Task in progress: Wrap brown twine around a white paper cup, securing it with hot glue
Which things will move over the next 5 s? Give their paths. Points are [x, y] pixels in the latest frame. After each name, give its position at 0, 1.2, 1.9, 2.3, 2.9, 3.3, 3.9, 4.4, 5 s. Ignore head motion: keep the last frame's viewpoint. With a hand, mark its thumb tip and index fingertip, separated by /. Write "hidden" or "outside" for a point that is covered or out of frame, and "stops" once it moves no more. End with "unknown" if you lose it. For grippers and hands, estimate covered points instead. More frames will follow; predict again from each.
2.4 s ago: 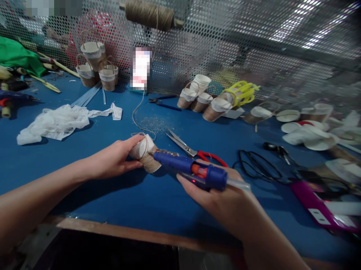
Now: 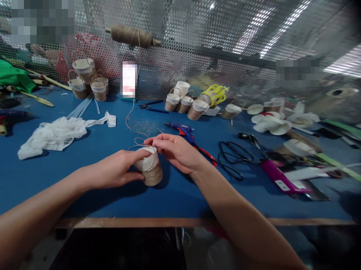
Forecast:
twine-wrapped white paper cup: [150, 167] [148, 181] [145, 178] [147, 176] [148, 174] [148, 171] [146, 149] [149, 152] [148, 152]
brown twine strand: [139, 136] [146, 137] [146, 137] [147, 137] [147, 137] [147, 136] [140, 128] [136, 127] [136, 127]
left hand: [144, 175]/[154, 161] [137, 189]/[153, 170] [138, 185]/[145, 175] [138, 185]/[145, 177] [137, 183]/[146, 173] [136, 183]/[146, 172] [145, 163]/[149, 150] [145, 157]/[151, 152] [144, 158]/[150, 153]
right hand: [152, 142]/[152, 145] [157, 159]/[162, 162] [160, 169]/[165, 171] [159, 164]/[163, 168] [161, 162]/[163, 165] [160, 159]/[165, 162] [159, 148]/[157, 144] [151, 165]/[149, 146] [150, 166]/[148, 146]

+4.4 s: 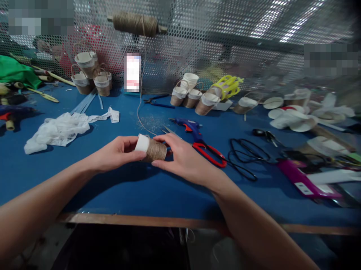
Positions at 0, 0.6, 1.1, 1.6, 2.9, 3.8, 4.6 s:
twine-wrapped white paper cup: [152, 149] [151, 149] [150, 146] [157, 148] [145, 145] stops
blue hot glue gun: [191, 127] [191, 127] [191, 127] [194, 113] [184, 150] [184, 152] [183, 154]
left hand: [147, 154]/[155, 149] [147, 155]/[153, 150] [145, 153]/[151, 149] [147, 151]/[151, 145] [144, 150]/[147, 150] [144, 151]/[147, 151] [144, 151]/[150, 144]
right hand: [154, 162]/[153, 142] [152, 163]/[151, 143] [194, 128]/[196, 131] [191, 123]/[192, 121] [175, 157]/[180, 161] [176, 159]/[180, 162] [176, 161]/[181, 164]

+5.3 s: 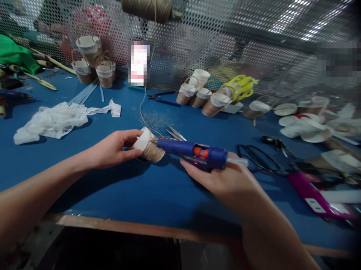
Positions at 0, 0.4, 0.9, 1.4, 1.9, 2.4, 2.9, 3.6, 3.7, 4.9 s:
blue hot glue gun: [196, 154] [199, 152] [199, 155] [200, 152] [200, 150] [202, 150] [202, 150] [202, 153] [202, 153] [201, 157]

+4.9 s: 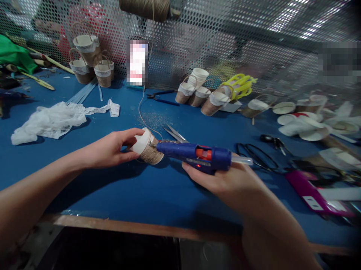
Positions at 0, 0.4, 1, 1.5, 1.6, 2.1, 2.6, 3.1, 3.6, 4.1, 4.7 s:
blue hot glue gun: [199, 156] [192, 160] [192, 159] [197, 148] [197, 148] [198, 149] [199, 149] [197, 147] [204, 149] [211, 117] [198, 128]
left hand: [139, 155]/[148, 137] [139, 154]/[148, 136] [138, 154]/[149, 137] [141, 154]/[150, 139] [141, 154]/[150, 139] [140, 155]/[148, 138] [140, 155]/[149, 138] [139, 155]/[148, 138] [140, 155]/[149, 138] [141, 153]/[149, 144] [142, 157]/[144, 157]
right hand: [194, 162]/[186, 178] [190, 168]/[180, 173] [189, 164]/[181, 174] [187, 155]/[193, 165] [187, 154]/[191, 164] [188, 155]/[191, 164] [186, 156]/[193, 165] [186, 156]/[192, 165] [187, 159]/[193, 167] [202, 120]/[203, 129] [169, 125]/[166, 142]

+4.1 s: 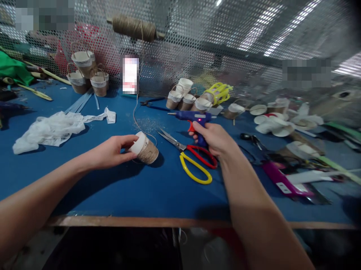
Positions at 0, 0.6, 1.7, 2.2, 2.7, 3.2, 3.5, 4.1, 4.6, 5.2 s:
twine-wrapped white paper cup: [145, 149] [148, 152] [149, 159] [150, 160] [151, 160] [152, 160] [153, 159] [152, 160] [148, 163] [152, 165]
blue hot glue gun: [195, 121] [185, 131] stops
brown twine strand: [136, 124] [136, 124] [155, 134] [154, 134] [153, 133] [153, 133] [153, 133] [152, 132] [154, 131] [155, 131]
left hand: [139, 154]/[145, 146] [140, 158]/[142, 158] [141, 160]/[144, 159] [141, 161]/[145, 160] [140, 162]/[145, 161] [140, 163]/[143, 162] [140, 162]/[142, 163] [146, 169]/[144, 166] [149, 155]/[145, 164] [149, 158]/[139, 167]
right hand: [190, 123]/[191, 131] [162, 128]/[160, 144] [173, 132]/[175, 139] [169, 133]/[172, 143] [166, 135]/[168, 144] [161, 138]/[162, 146] [160, 138]/[160, 148] [159, 141]/[162, 150] [151, 150]/[156, 157] [152, 148]/[158, 155]

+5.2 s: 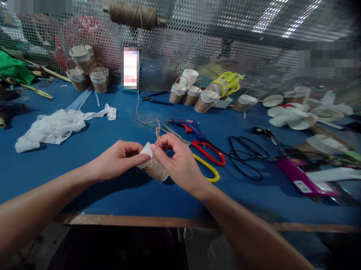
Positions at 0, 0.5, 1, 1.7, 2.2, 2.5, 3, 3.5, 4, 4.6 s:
twine-wrapped white paper cup: [153, 163] [153, 162] [153, 162] [156, 166] [158, 166] [157, 159] [151, 148] [148, 145] stops
blue hot glue gun: [188, 126] [188, 126] [188, 126] [188, 126] [187, 126] [187, 126] [200, 117] [195, 143] [192, 147] [189, 152]
brown twine strand: [156, 126] [157, 126] [154, 126] [142, 129] [138, 121] stops
left hand: [150, 156]/[140, 165] [151, 161]/[145, 163] [150, 159]/[144, 164] [150, 167]/[147, 168] [152, 167]/[154, 167] [150, 161]/[151, 162] [146, 152]/[144, 155] [143, 149]/[144, 152] [144, 150]/[145, 152] [145, 147]/[147, 146]
right hand: [153, 145]/[160, 152] [154, 145]/[159, 151] [155, 145]/[159, 151] [154, 140]/[146, 144] [163, 117]/[160, 120] [188, 127]/[191, 126] [190, 130]/[193, 130] [181, 153]/[185, 157] unknown

